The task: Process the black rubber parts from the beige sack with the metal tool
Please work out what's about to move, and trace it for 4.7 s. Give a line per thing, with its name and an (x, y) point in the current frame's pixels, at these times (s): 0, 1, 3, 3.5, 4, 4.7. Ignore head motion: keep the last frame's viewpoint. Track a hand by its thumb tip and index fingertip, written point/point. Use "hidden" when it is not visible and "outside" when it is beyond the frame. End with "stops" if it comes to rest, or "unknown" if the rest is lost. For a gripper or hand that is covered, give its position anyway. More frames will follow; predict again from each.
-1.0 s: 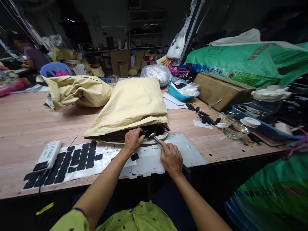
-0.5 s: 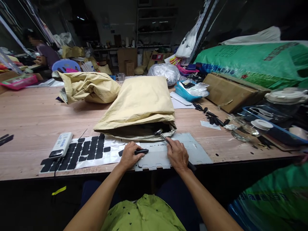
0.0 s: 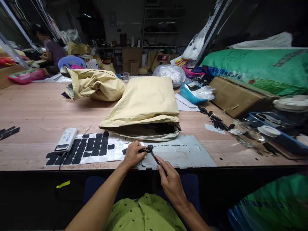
small metal hammer with black grip: (157, 160) (171, 141) (173, 140) (172, 141) (165, 153) (157, 159)
left hand: (145, 151)/(148, 148) (146, 152)/(147, 148) (141, 131)/(140, 131) (144, 151)/(145, 147) stops
right hand: (159, 165)/(155, 155) (173, 146)/(169, 138) (173, 144)/(172, 136) (172, 143)/(171, 136) (166, 156)/(162, 146) (162, 165)/(157, 154)

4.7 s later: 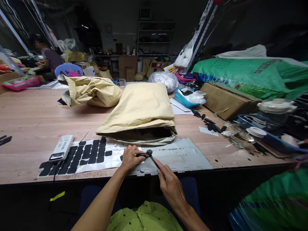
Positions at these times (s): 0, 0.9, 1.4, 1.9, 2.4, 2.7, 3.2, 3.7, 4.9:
small metal hammer with black grip: (156, 164) (167, 146) (166, 144) (167, 144) (167, 145) (166, 145) (157, 165) (156, 164) (167, 146)
black rubber part: (141, 155) (142, 199) hidden hidden hidden hidden hidden hidden hidden
black rubber part: hidden hidden hidden hidden (143, 156) (143, 157) (142, 156) (142, 156) (139, 193)
left hand: (145, 157)/(145, 152) (144, 204)/(147, 197) (145, 142)/(147, 145) unknown
right hand: (160, 170)/(155, 158) (168, 146)/(165, 141) (168, 146)/(165, 141) (168, 146)/(166, 141) (168, 146)/(166, 141) (168, 146)/(165, 140) (159, 170)/(154, 159) (159, 171)/(153, 159) (169, 148)/(167, 143)

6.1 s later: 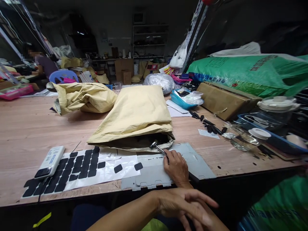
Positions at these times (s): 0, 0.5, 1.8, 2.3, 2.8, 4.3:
small metal hammer with black grip: (165, 153) (161, 149) (164, 153) (164, 153) (164, 153) (155, 173)
left hand: outside/(227, 215) (181, 147)/(196, 135) (185, 169)/(204, 161) (143, 139)/(143, 140) unknown
right hand: (167, 156)/(165, 151) (168, 160)/(166, 158) (169, 156)/(165, 156) (167, 156)/(165, 150) (167, 156)/(165, 151) (158, 183)/(152, 168)

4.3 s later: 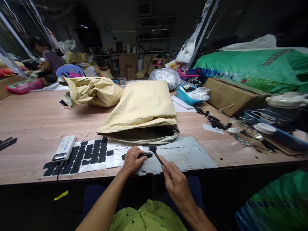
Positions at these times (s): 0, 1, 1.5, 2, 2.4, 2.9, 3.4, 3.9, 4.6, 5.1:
small metal hammer with black grip: (160, 160) (167, 145) (167, 145) (167, 145) (167, 145) (157, 162) (157, 163) (168, 144) stops
black rubber part: (144, 155) (153, 198) hidden hidden hidden hidden hidden hidden hidden hidden
black rubber part: hidden hidden hidden hidden (144, 155) (141, 155) (142, 155) (144, 156) (149, 195) hidden
left hand: (145, 157)/(146, 154) (151, 197)/(154, 192) (152, 146)/(153, 147) (141, 136)/(139, 136) (144, 157)/(143, 155) (144, 157)/(143, 156) (143, 157)/(143, 156) (144, 158)/(143, 156) (148, 198)/(148, 195) (157, 148)/(157, 150)
right hand: (162, 169)/(157, 156) (168, 147)/(166, 141) (169, 147)/(166, 141) (169, 148)/(166, 141) (169, 146)/(166, 140) (161, 166)/(154, 155) (162, 170)/(155, 158) (170, 146)/(165, 140) (167, 145)/(164, 140) (167, 145)/(164, 140)

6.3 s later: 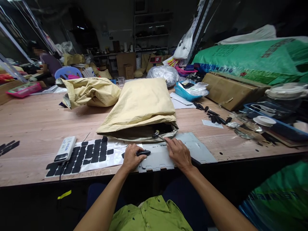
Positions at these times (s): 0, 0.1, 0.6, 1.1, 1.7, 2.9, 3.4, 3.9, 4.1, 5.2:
small metal hammer with black grip: (167, 142) (168, 146) (153, 163) (163, 153) (162, 141) (163, 140) (164, 140) (164, 141) (163, 141) (153, 163)
black rubber part: (142, 153) (143, 152) (141, 153) (143, 153) (150, 162) hidden hidden hidden hidden hidden
black rubber part: hidden hidden hidden hidden hidden hidden hidden hidden (145, 137) (142, 153)
left hand: (145, 155)/(144, 151) (145, 155)/(144, 152) (145, 155)/(143, 154) (145, 155)/(144, 153) (151, 165)/(152, 162) unknown
right hand: (168, 144)/(164, 137) (169, 148)/(165, 139) (158, 167)/(151, 156) (165, 156)/(161, 147) (163, 141)/(160, 136) (164, 141)/(161, 136) (164, 142)/(161, 136) (164, 142)/(161, 137) (163, 142)/(161, 137) (156, 169)/(149, 156)

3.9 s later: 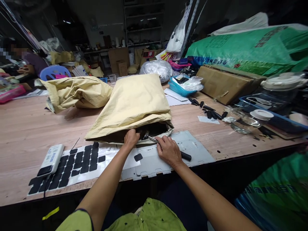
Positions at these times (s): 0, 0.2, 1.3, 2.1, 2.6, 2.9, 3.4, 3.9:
small metal hammer with black grip: (158, 142) (158, 142) (147, 171) (159, 146) (158, 143) stops
black rubber part: hidden (138, 141) (136, 158) (137, 158) (154, 193) hidden hidden hidden
right hand: (159, 144)/(155, 138) (158, 144)/(156, 138) (150, 176)/(143, 163) (159, 149)/(155, 141) (158, 143)/(154, 137) stops

